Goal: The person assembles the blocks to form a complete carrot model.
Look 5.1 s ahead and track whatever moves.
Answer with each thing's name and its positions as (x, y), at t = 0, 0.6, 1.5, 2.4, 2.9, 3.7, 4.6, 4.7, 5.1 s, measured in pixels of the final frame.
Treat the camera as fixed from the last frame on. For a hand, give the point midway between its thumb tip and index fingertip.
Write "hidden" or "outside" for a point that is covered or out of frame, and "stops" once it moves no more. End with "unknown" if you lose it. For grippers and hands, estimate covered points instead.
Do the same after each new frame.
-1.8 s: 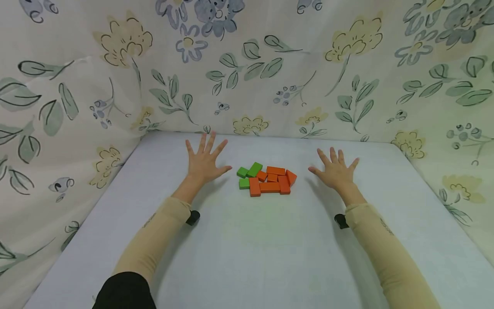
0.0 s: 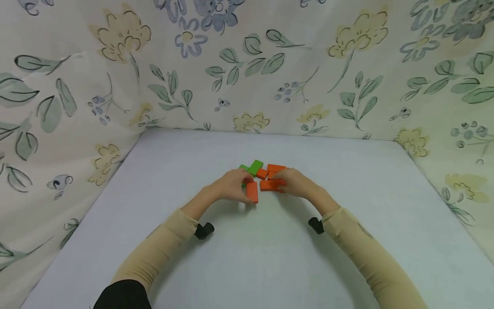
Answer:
orange rectangular block: (252, 192) (252, 197) (254, 203) stops
orange rectangular block: (269, 185) (267, 187) (271, 196) (269, 199) stops
orange rectangular block: (285, 180) (285, 180) (285, 180) (285, 180) (285, 180) hidden (283, 183) (283, 184) (279, 190)
left hand: (253, 193) (253, 197) stops
right hand: (274, 186) (269, 189) (269, 196) (265, 201) (262, 202) (266, 194) (284, 184) (283, 185) (278, 190)

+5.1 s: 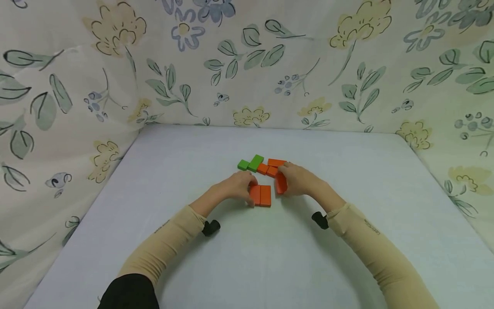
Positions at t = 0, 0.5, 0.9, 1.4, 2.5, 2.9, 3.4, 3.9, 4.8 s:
orange rectangular block: (280, 185) (278, 196) stops
left hand: (255, 196) (255, 197) (255, 197) (256, 196) (259, 196) (259, 196) (261, 188) (258, 189) (257, 187)
right hand: (278, 186) (277, 197) (276, 198) (275, 198) (277, 198) (281, 191) (277, 178) (274, 178) (272, 180)

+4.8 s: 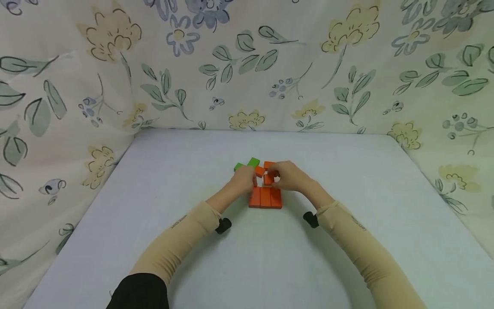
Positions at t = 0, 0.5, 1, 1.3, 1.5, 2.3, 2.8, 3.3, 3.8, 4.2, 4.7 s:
orange square block: (269, 179) (267, 195) (261, 213) stops
right hand: (268, 182) (268, 197) (262, 217) (263, 218) (264, 218) (265, 216) (265, 178) (259, 172) stops

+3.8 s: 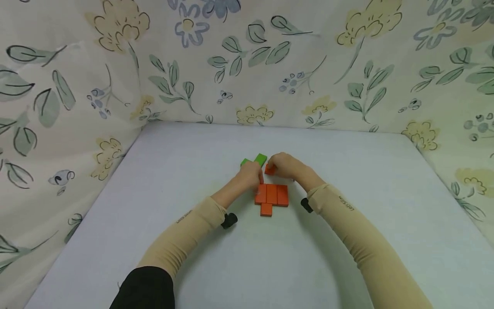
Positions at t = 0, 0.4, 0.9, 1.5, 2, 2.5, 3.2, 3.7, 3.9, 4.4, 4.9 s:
orange square block: (270, 170) (270, 171) (270, 170) (279, 181) (280, 207) stops
right hand: (271, 172) (270, 170) (271, 170) (280, 184) (280, 210) (279, 215) (279, 215) (285, 180) (287, 165) stops

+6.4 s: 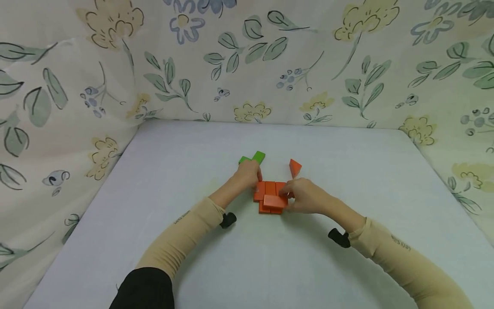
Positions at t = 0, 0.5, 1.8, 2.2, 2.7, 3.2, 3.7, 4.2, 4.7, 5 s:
orange rectangular block: (275, 202) (273, 219) stops
orange triangular block: (295, 168) (295, 168) (295, 168) (295, 168) (295, 168) (295, 168) (294, 172) (292, 169) (281, 189) (275, 207)
right hand: (282, 204) (280, 221) stops

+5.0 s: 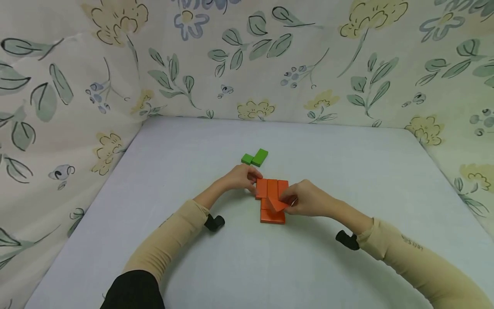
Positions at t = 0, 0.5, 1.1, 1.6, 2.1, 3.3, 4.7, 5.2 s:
orange triangular block: (277, 205) (275, 227) stops
green rectangular block: (260, 157) (260, 157) (260, 157) (260, 157) (260, 157) (259, 159) (272, 173) (271, 174)
right hand: (283, 208) (279, 229) (279, 228) (280, 224) (281, 224) (264, 153) (277, 175) (276, 176)

